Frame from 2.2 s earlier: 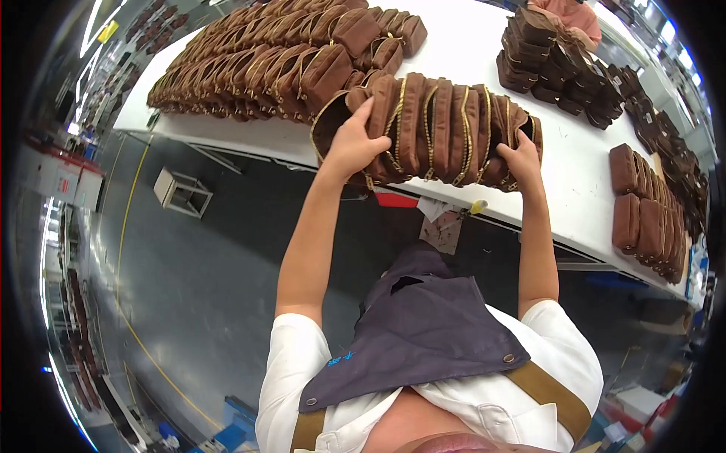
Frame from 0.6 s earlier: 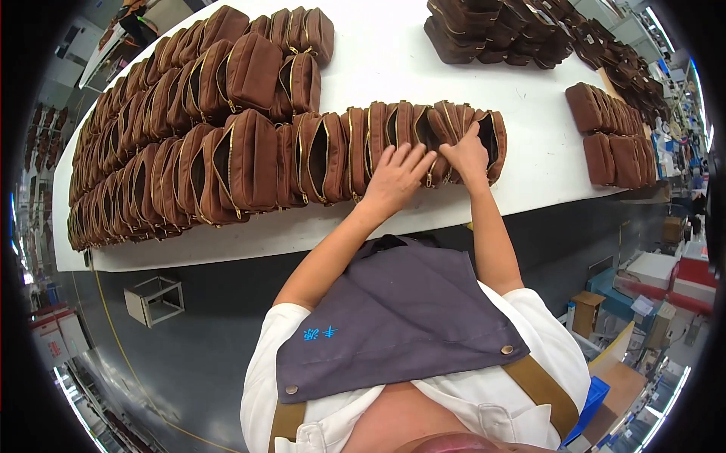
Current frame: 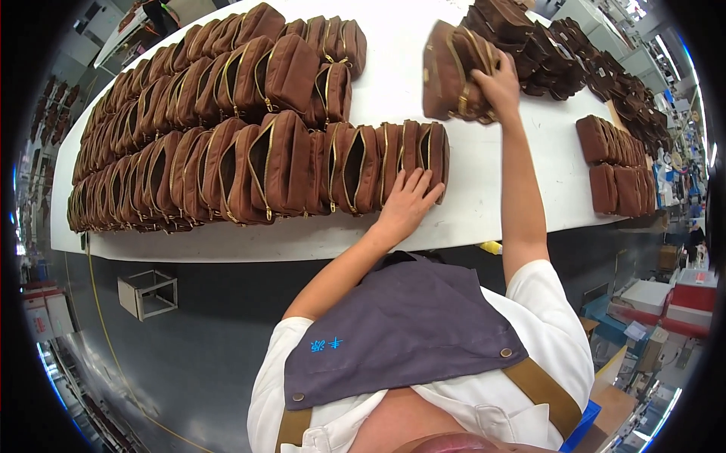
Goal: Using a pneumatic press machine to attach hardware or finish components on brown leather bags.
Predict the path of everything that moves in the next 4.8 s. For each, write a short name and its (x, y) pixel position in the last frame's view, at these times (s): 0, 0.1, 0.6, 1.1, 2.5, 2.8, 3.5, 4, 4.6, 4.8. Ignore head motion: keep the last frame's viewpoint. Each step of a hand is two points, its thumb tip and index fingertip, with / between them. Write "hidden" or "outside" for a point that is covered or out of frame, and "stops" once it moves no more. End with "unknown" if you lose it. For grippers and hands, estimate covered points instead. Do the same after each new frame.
small bunch of brown zippered bags: (459, 75) (440, 60) (386, 90) (405, 88) stops
left hand: (424, 206)/(441, 184) (423, 210)/(438, 189) (369, 187)/(371, 163) (388, 203)/(364, 170) (464, 319)/(466, 312) (535, 296)/(538, 288) (625, 193)/(628, 181) (609, 185)/(604, 170) (618, 188)/(609, 180) (617, 202)/(607, 186)
right hand: (475, 74)/(500, 53) (441, 59)/(470, 40) (404, 79)/(426, 64) (359, 105)/(363, 82) (480, 322)/(480, 316) (553, 306)/(551, 300) (570, 311)/(567, 314) (644, 194)/(640, 190) (639, 191)/(632, 185) (643, 190)/(633, 183)

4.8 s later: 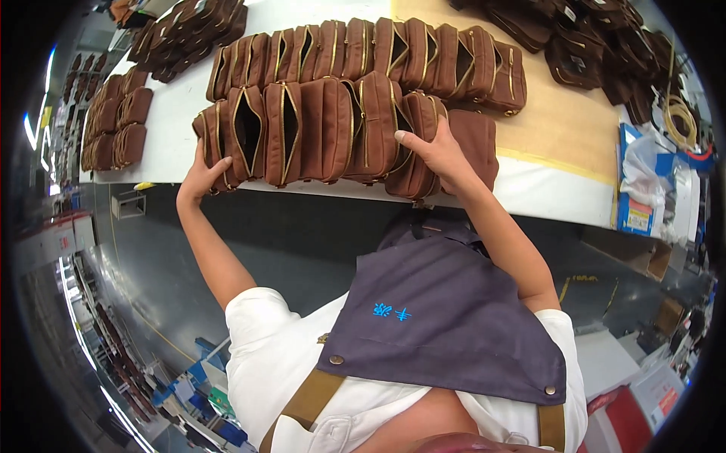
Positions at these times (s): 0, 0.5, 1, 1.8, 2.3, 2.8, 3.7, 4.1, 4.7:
bunch of open brown zippered bags: (320, 131) (314, 126) (353, 134) (588, 161) (604, 162) stops
brown leather zippered bag: (421, 145) (393, 138) (447, 161) (613, 196) (634, 196) (634, 196) (630, 206) (619, 215) (622, 207)
left hand: (226, 157)/(204, 136) (231, 159)/(223, 137) (283, 162)/(269, 128) (540, 135)/(528, 103) (585, 223)/(600, 213) (594, 215)/(605, 205) (592, 210)/(596, 205) (575, 211)/(573, 205) (605, 203)/(609, 188)
right hand: (401, 131)/(417, 118) (380, 123)/(371, 119) (456, 140)/(433, 115) (606, 160)/(592, 151) (625, 180)/(626, 175) (632, 176)/(632, 170) (659, 164)/(654, 157) unknown

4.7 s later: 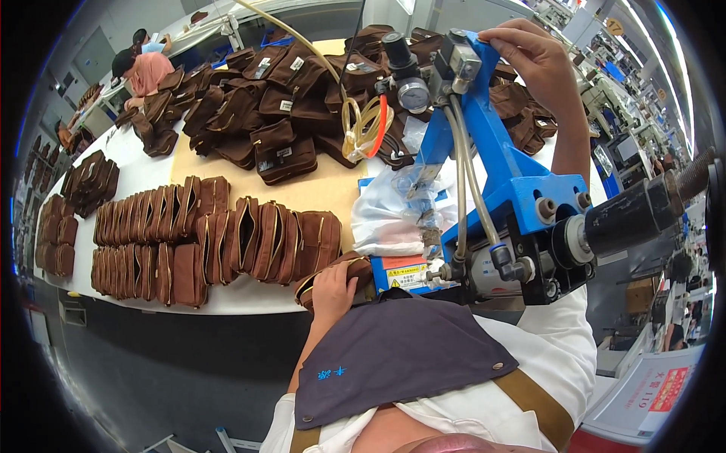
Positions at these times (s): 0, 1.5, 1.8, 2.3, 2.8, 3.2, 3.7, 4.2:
brown leather zippered bag: (335, 281) (316, 302) (313, 309) (318, 309) (327, 311) (424, 352) (447, 290) (444, 282)
left hand: (355, 279)/(346, 262) (355, 281)/(348, 278) (342, 293)/(334, 290) (355, 302)/(350, 295) (363, 317)/(361, 309) (429, 339)/(429, 333) (446, 267)/(442, 267) (447, 250)/(445, 254)
right hand: (499, 44)/(485, 36) (550, 137)/(538, 122) (457, 282)/(454, 281) (363, 293)/(361, 289) (366, 309)/(371, 298) (431, 353)/(413, 317) (450, 291)/(451, 270) (456, 277)/(451, 253)

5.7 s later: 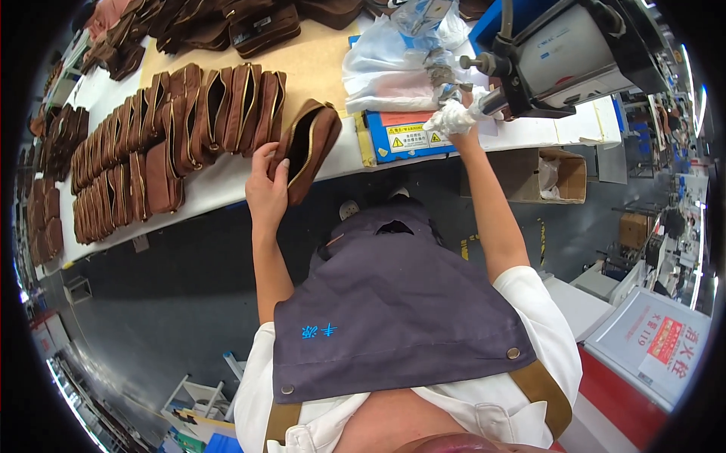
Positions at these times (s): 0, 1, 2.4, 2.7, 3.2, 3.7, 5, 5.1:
brown leather zippered bag: (305, 148) (290, 131) (302, 151) (295, 177) (277, 177) (278, 171) (337, 166) (408, 169)
left hand: (282, 161)/(274, 146) (299, 151)/(287, 142) (313, 156)/(301, 140) (286, 178)/(267, 163) (304, 168)/(291, 159) (323, 150)/(316, 142) (376, 173)/(373, 166) (409, 189)/(412, 183)
right hand: (439, 111)/(444, 99) (398, 102)/(403, 98) unknown

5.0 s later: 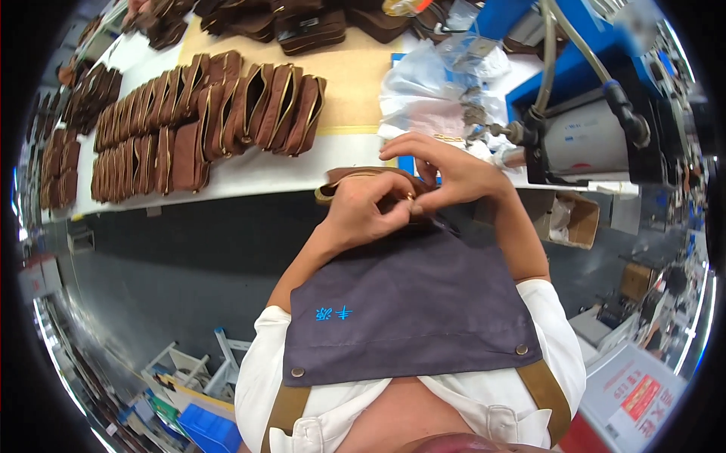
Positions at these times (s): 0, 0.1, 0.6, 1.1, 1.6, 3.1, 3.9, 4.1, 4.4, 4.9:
brown leather zippered bag: (366, 187) (440, 203) (491, 214) (486, 193) (486, 200) (555, 155) hidden hidden hidden hidden
brown leather zippered bag: (306, 116) (306, 116) (306, 116) (306, 116) (306, 116) (307, 103) (335, 157) (337, 157) (322, 181) (282, 184)
left hand: (400, 199)/(399, 192) (427, 221)/(431, 216) (483, 185)/(477, 177) (492, 145)/(489, 147) (494, 142)/(491, 146) (300, 126)/(294, 124) (339, 165)/(342, 150) (335, 162)/(337, 151) (310, 195)/(298, 190) (299, 192)/(280, 177)
right hand: (414, 209)/(389, 158) (436, 237)/(407, 177) (482, 205)/(493, 182) (494, 175)/(497, 156) (495, 171)/(495, 148) (554, 158)/(567, 153) (442, 136)/(444, 129) (471, 123)/(471, 116) (573, 85)/(573, 76) unknown

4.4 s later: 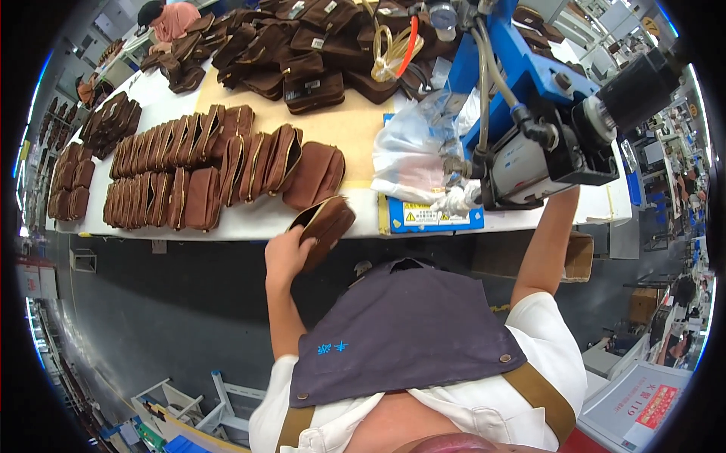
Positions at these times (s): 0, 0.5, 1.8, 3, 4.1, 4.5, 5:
brown leather zippered bag: (320, 230) (283, 231) (287, 225) (317, 218) (319, 229) (319, 226) (436, 275)
left hand: (309, 243)/(298, 238) (300, 239)/(282, 225) (308, 213)/(301, 207) (320, 228)/(318, 213) (359, 223)/(354, 206) (361, 228)/(358, 221) (436, 260)/(440, 252)
right hand: (543, 120)/(542, 111) outside outside (538, 28)/(536, 20) (367, 213)/(366, 209) (364, 225)/(363, 215) (440, 279)/(437, 253)

